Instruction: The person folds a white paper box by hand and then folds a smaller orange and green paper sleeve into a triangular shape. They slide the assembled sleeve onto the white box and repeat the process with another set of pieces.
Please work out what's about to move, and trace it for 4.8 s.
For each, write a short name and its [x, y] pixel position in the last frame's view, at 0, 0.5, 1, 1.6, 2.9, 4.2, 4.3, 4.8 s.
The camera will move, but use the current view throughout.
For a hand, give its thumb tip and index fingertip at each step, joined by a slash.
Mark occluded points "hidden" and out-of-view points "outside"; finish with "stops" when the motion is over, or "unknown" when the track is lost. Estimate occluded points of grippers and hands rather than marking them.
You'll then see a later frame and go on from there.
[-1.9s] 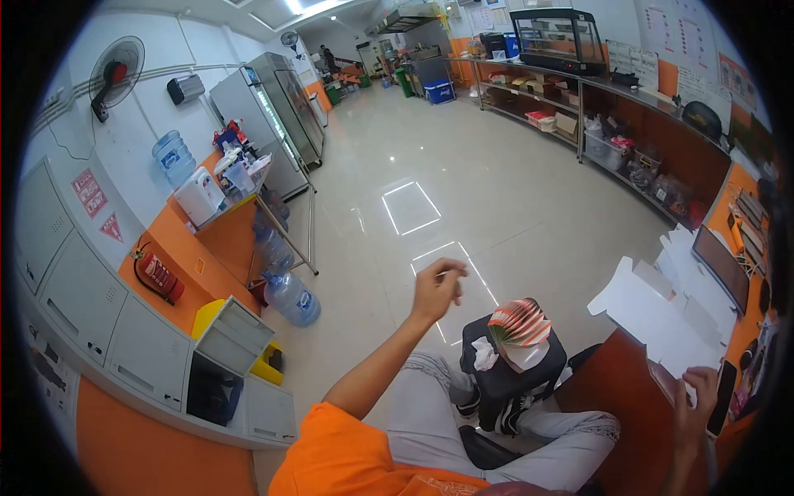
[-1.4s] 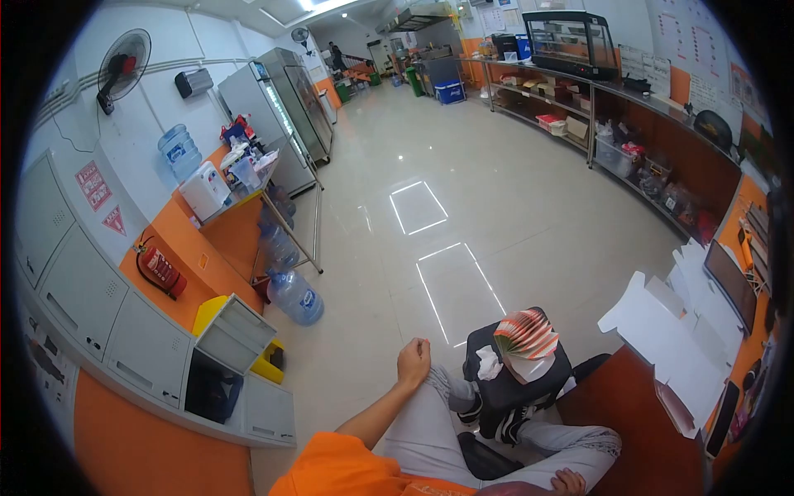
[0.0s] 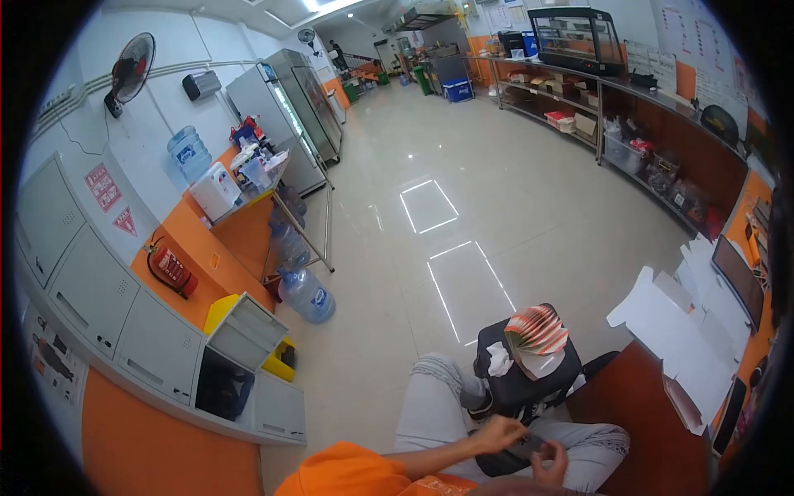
printed paper box blank (white, yellow, orange and green): [672, 340] [672, 340] [672, 340] [672, 340] [672, 340] [685, 362] [686, 361] [695, 350]
small orange and green scrap: [533, 441] [512, 435] [515, 429] [500, 385] hidden hidden hidden hidden
left hand: [523, 432]/[524, 430] [514, 428]/[507, 437] [513, 419]/[503, 423] [494, 367]/[495, 378] [493, 324]/[492, 319] [692, 393]/[692, 383] [698, 388]/[696, 382] [713, 362]/[708, 358]
right hand: [542, 452]/[544, 447] [506, 439]/[509, 435] [520, 425]/[519, 432] [512, 432]/[513, 440] stops

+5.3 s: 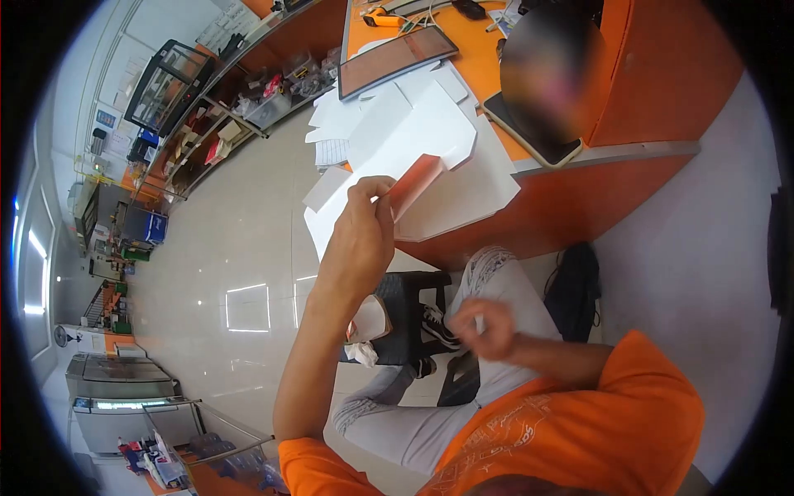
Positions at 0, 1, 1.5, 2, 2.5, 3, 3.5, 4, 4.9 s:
printed paper box blank (white, yellow, orange and green): [395, 161] [414, 186] [420, 176] [196, 210] [359, 391] [400, 372] [428, 396] [405, 386] [360, 362]
left hand: [391, 201]/[382, 189] [453, 122]/[439, 160] [422, 119]/[425, 134] [107, 263]/[120, 254] [239, 456]/[237, 445] [334, 434]/[343, 436] [363, 447]/[357, 443] [353, 424]/[354, 425] [353, 424]/[351, 420]
right hand: [459, 324]/[461, 325] [471, 165]/[453, 135] [494, 160]/[487, 131] [478, 152]/[479, 126] [287, 461]/[242, 442] [351, 407]/[338, 395] [370, 428]/[366, 423] [369, 440]/[355, 421] [357, 417]/[350, 411]

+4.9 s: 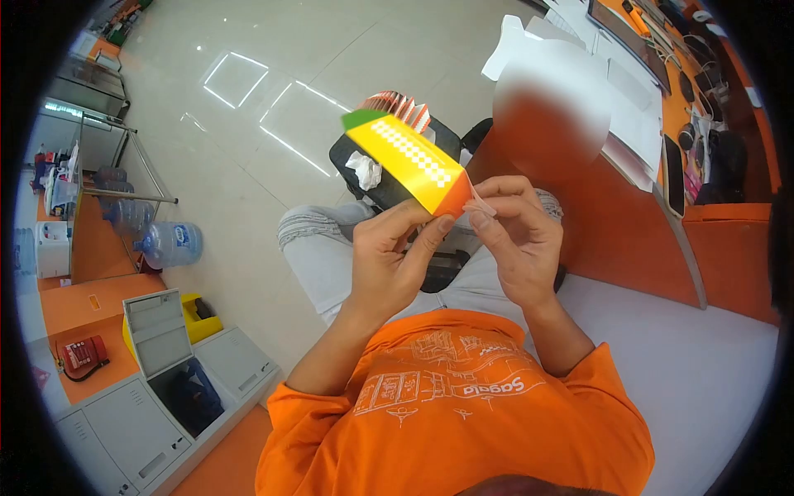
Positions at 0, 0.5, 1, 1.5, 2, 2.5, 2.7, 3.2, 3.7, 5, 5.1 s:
printed paper box blank (white, yellow, orange and green): [416, 171] [425, 181] [440, 174] [437, 180] [411, 195] [418, 192] [412, 197] [399, 202] [458, 223] [429, 260] [430, 267]
left hand: [447, 222]/[448, 215] [455, 235]/[458, 226] [462, 233]/[464, 221] [463, 242]/[464, 224] [457, 231]/[465, 211] [462, 234]/[470, 209] [458, 222]/[461, 200] [468, 241]/[463, 207] [449, 251]/[465, 176] [418, 258]/[405, 267] [421, 262]/[408, 270]
right hand: [475, 216]/[470, 204] [472, 236]/[476, 224] [479, 227]/[488, 221] [476, 234]/[481, 227] [482, 238]/[479, 221] [476, 250]/[482, 223] [466, 241]/[474, 221] [476, 195]/[483, 202] [486, 176]/[492, 178] [446, 284]/[452, 272] [445, 288]/[455, 276]

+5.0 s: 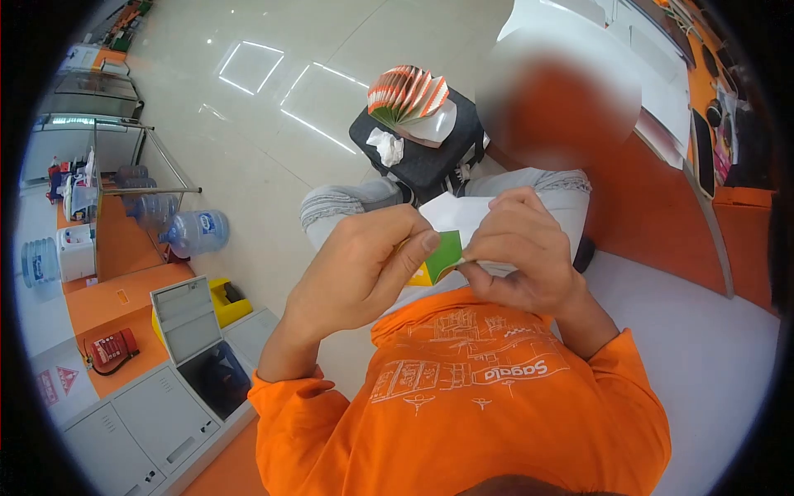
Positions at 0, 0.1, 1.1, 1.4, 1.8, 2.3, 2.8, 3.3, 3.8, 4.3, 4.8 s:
left hand: [434, 240]/[421, 249] [438, 244]/[425, 252] [446, 265]/[446, 256] [448, 263]/[445, 253] [449, 261]/[447, 252] [454, 265]/[449, 255] [445, 251]/[439, 245] [452, 254]/[444, 238] [454, 252]/[451, 237] [456, 259]/[449, 249] [451, 248]/[448, 236]

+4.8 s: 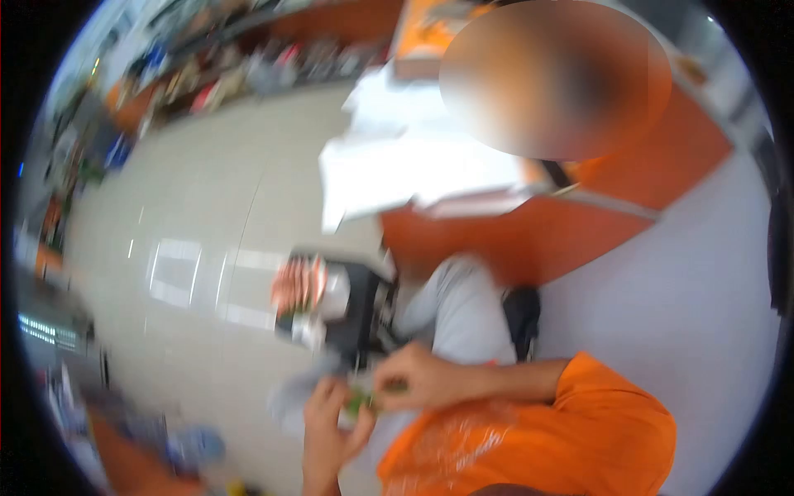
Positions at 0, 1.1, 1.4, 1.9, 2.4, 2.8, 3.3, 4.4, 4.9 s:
printed paper box blank (white, yellow, orange and green): [362, 399] [381, 361] [370, 368] [373, 373] [373, 369] [374, 366] [372, 380] [379, 414] [384, 413]
left hand: [366, 404]/[358, 398] [356, 387]/[347, 366] [360, 393]/[363, 366] [368, 395]/[371, 381] [366, 392]/[367, 385] [368, 390]/[367, 384] [365, 396]/[366, 388] [364, 402]/[368, 399] [370, 403]/[371, 398]
right hand: [379, 402]/[384, 391] [403, 383]/[389, 378] [395, 383]/[378, 379] [394, 386]/[378, 380] [391, 386]/[377, 383] [389, 390]/[378, 383] [391, 392]/[377, 389] [377, 406]/[383, 398] [386, 399]/[391, 389]

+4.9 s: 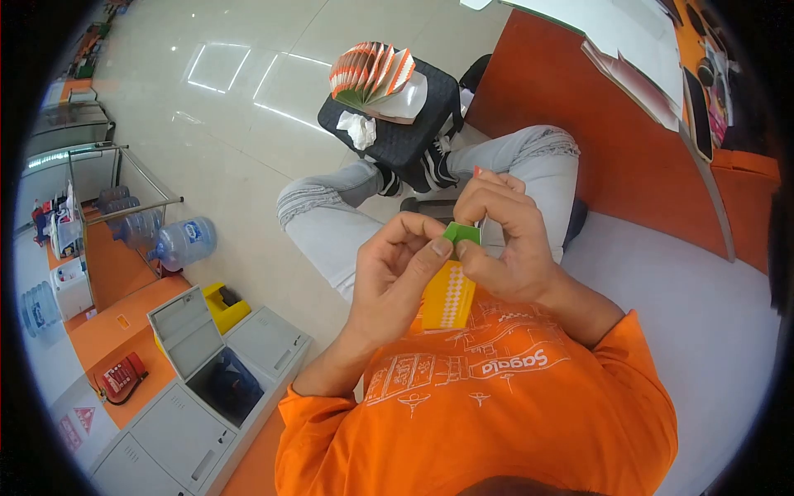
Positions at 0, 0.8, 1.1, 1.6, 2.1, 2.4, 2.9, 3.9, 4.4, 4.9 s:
printed paper box blank (white, yellow, orange and green): [454, 267] [458, 225] [456, 205] [454, 222] [446, 219] [433, 227] [435, 223] [398, 226] [378, 261] [377, 228]
left hand: [444, 245]/[446, 238] [439, 247]/[450, 233] [441, 249]/[447, 236] [436, 239]/[444, 233] [444, 252]/[447, 234] [432, 265]/[433, 243] [421, 273]/[431, 263] [409, 221]/[411, 240] [438, 248]/[433, 239] [437, 250]/[438, 239]
right hand: [463, 247]/[478, 237] [476, 255]/[470, 244] [470, 257]/[469, 248] [468, 256]/[468, 245] [466, 255]/[464, 243] [465, 258]/[454, 240] [456, 267]/[454, 253] [445, 250]/[451, 247] [446, 238]/[454, 239] [452, 241]/[459, 242]

